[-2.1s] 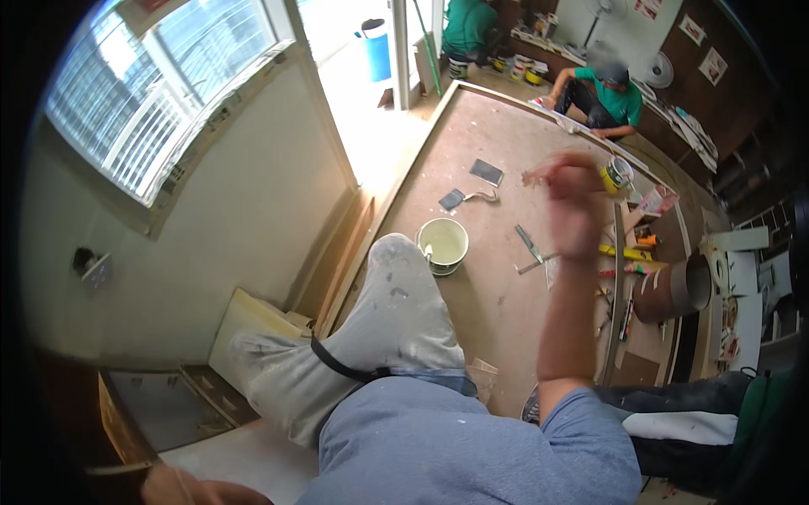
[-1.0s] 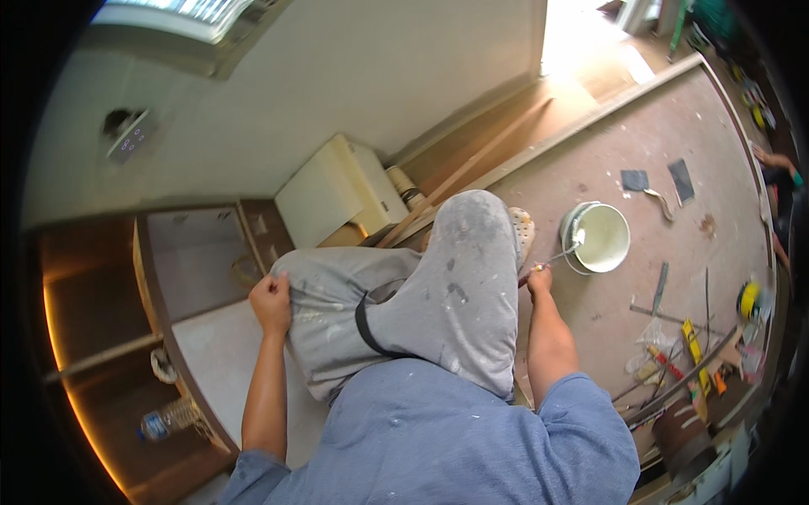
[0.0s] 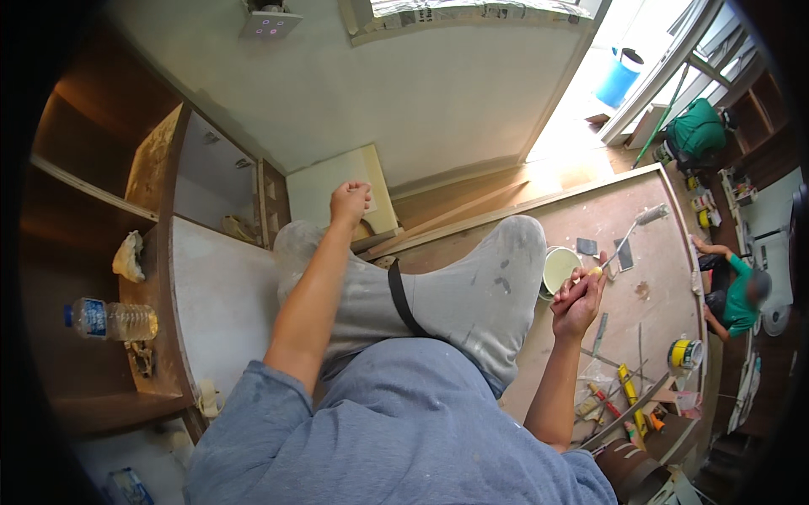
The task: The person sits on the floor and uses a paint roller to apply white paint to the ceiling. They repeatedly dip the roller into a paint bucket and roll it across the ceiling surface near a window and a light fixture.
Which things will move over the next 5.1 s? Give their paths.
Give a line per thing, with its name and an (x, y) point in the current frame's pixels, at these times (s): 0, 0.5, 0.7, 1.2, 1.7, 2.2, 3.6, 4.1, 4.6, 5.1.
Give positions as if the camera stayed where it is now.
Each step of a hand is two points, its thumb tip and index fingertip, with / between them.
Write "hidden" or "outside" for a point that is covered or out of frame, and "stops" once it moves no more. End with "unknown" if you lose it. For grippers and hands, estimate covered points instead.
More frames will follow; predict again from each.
small paint roller with yellow handle: (619, 246) (549, 174) (538, 164) (520, 144) (503, 143) (540, 180) (553, 289) (553, 287) (558, 297) (580, 189)
long thin wooden strip: (449, 217) (445, 219) (458, 219) (477, 208) (494, 194) stops
left hand: (369, 186)/(365, 191) (356, 247)/(359, 256) (370, 256)/(369, 265) (401, 254)/(402, 256) (334, 179)/(340, 177) (295, 228)/(290, 229) (310, 215)/(305, 217) (325, 203)/(321, 205) (328, 213)/(326, 213) (348, 201)/(347, 198)
right hand: (597, 273)/(602, 254) (520, 217)/(534, 197) (510, 211)/(528, 194) (495, 186)/(511, 173) (476, 187)/(487, 160) (518, 223)/(533, 199) (552, 295)/(548, 292) (551, 298)/(555, 292) (557, 305)/(553, 303) (594, 247)/(588, 225)

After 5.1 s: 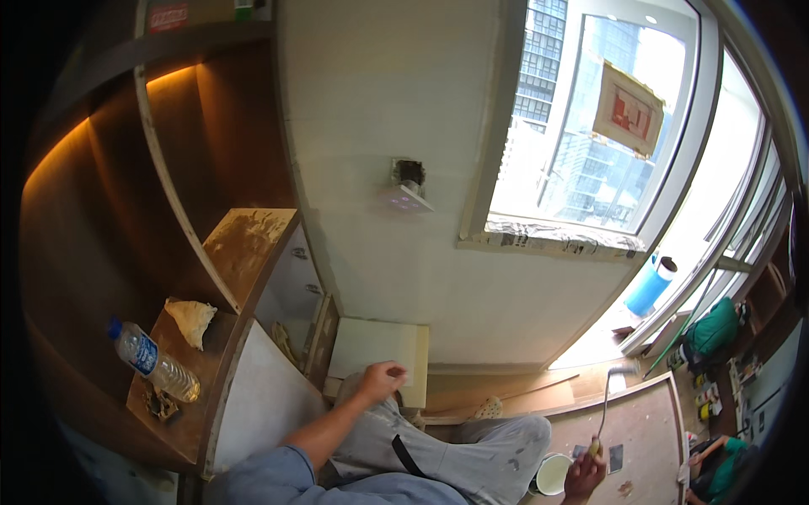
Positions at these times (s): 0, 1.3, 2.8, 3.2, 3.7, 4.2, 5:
small paint roller with yellow handle: (604, 414) (327, 96) (348, 76) (362, 193) (378, 306) (345, 178) (338, 153)
left hand: (416, 375)/(415, 371) (334, 136)/(323, 112) (353, 113)/(344, 93) (365, 236)/(355, 216) (377, 332)/(371, 317) (350, 219)/(342, 199) (342, 194)/(332, 173)
right hand: (599, 461)/(600, 444) (538, 451)/(558, 432) (536, 446)/(556, 427) (542, 447)/(562, 429) stops

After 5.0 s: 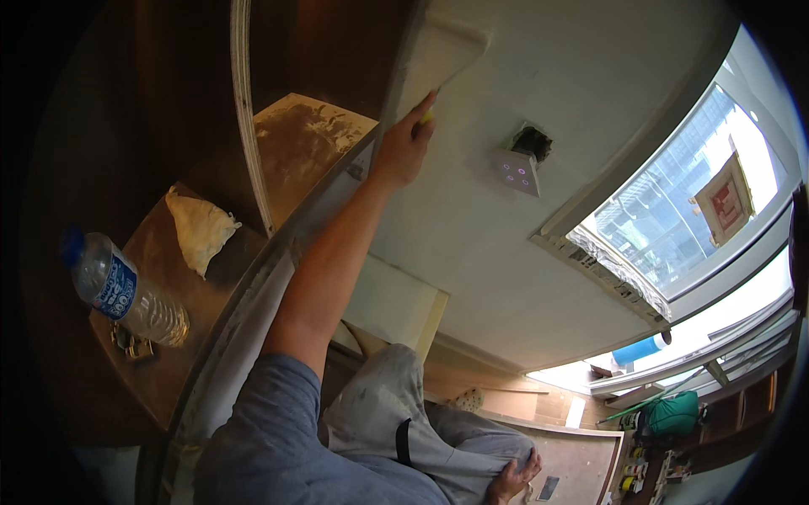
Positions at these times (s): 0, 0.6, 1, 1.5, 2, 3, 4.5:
small paint roller with yellow handle: (450, 77) (390, 227) (411, 177) (398, 200) (377, 243) (416, 167) (381, 251)
left hand: (434, 125)/(430, 95) (376, 261)/(377, 241) (397, 220)/(395, 195) (385, 242)/(385, 219) (365, 276)/(366, 258) (400, 211)/(399, 185) (369, 279)/(369, 263)

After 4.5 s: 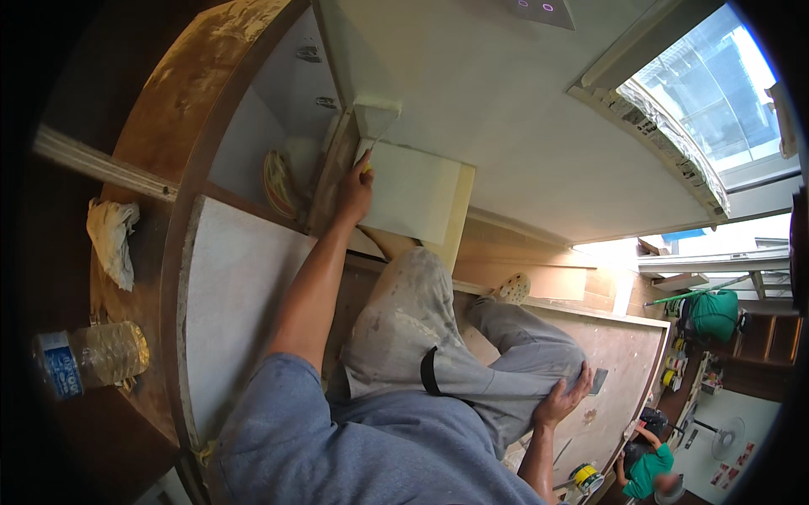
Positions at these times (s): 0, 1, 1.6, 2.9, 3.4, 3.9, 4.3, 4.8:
small paint roller with yellow handle: (379, 135) (386, 138) (391, 153) (423, 60) (409, 147) (403, 155) outside hidden
left hand: (372, 172)/(369, 153) (377, 175)/(374, 157) (385, 179)/(381, 165) (417, 119)/(407, 85) (403, 184)/(398, 163) (400, 184)/(395, 165) (386, 56)/(374, 19) unknown

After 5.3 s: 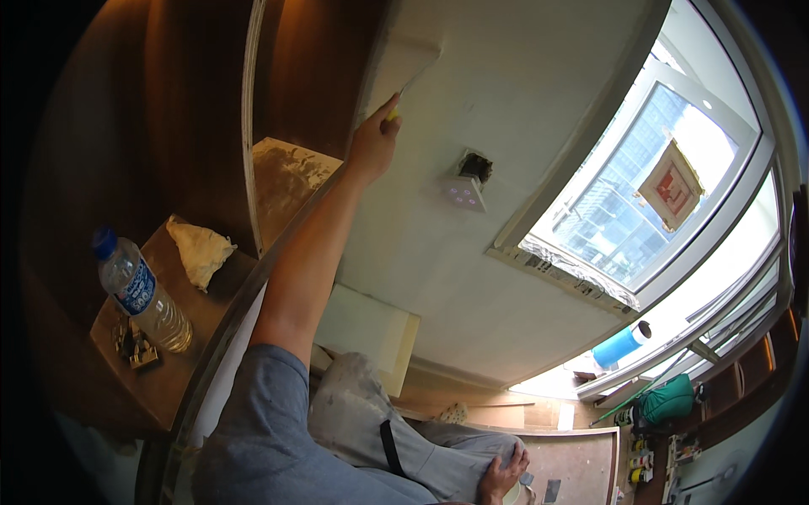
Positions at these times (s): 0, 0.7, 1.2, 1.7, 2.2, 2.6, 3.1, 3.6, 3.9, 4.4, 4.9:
small paint roller with yellow handle: (411, 80) (382, 211) (500, 394) (508, 381) (484, 371) (551, 421) (498, 497) (495, 503) (492, 497) stops
left hand: (399, 122)/(398, 98) (374, 262)/(369, 232) (457, 433)/(468, 394) (354, 364)/(343, 348) (353, 356)/(341, 354) (352, 351)/(338, 351) (449, 502)/(488, 490) outside outside outside outside
right hand: (497, 460)/(519, 445) (498, 462)/(519, 447) (456, 413)/(452, 397) (486, 402)/(484, 408) (468, 402)/(471, 405) (519, 440)/(530, 433) outside outside outside/(481, 502) (484, 502)/(486, 499) (484, 501)/(485, 499)

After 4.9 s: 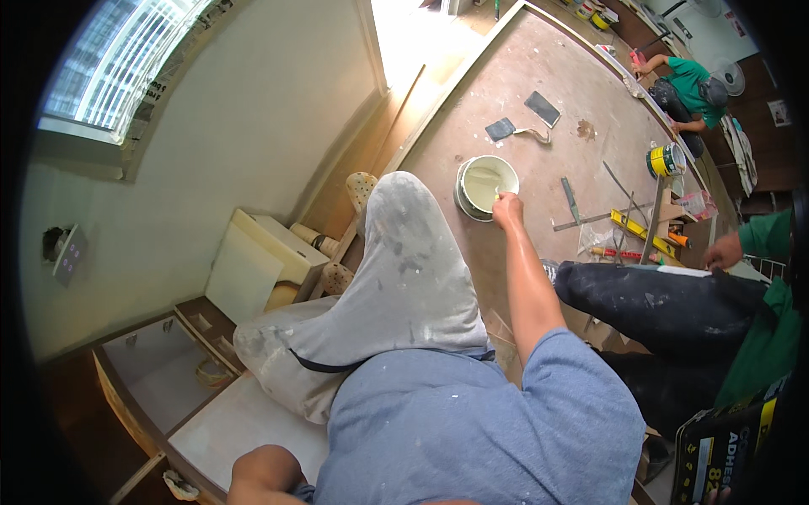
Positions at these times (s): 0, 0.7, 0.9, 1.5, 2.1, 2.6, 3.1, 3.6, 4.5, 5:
small paint roller with yellow handle: (497, 191) (507, 192) (518, 204) (218, 191) (157, 270) (151, 242) (224, 248) (230, 247) (195, 243) (137, 254)
left hand: outside (245, 324)/(244, 330) (247, 322)/(248, 329) (248, 317)/(251, 324) (247, 315)/(250, 321) (247, 316)/(251, 323) (246, 315)/(250, 322) (246, 313)/(250, 320) (61, 236)/(73, 251) (38, 257)/(52, 272)
right hand: (497, 199)/(496, 195) (514, 206)/(511, 207) (548, 223)/(539, 219) (263, 244)/(244, 221) (178, 292)/(177, 287) (169, 267)/(168, 261) (236, 268)/(237, 265) (236, 259)/(238, 262) (219, 274)/(210, 254) (166, 278)/(153, 263)

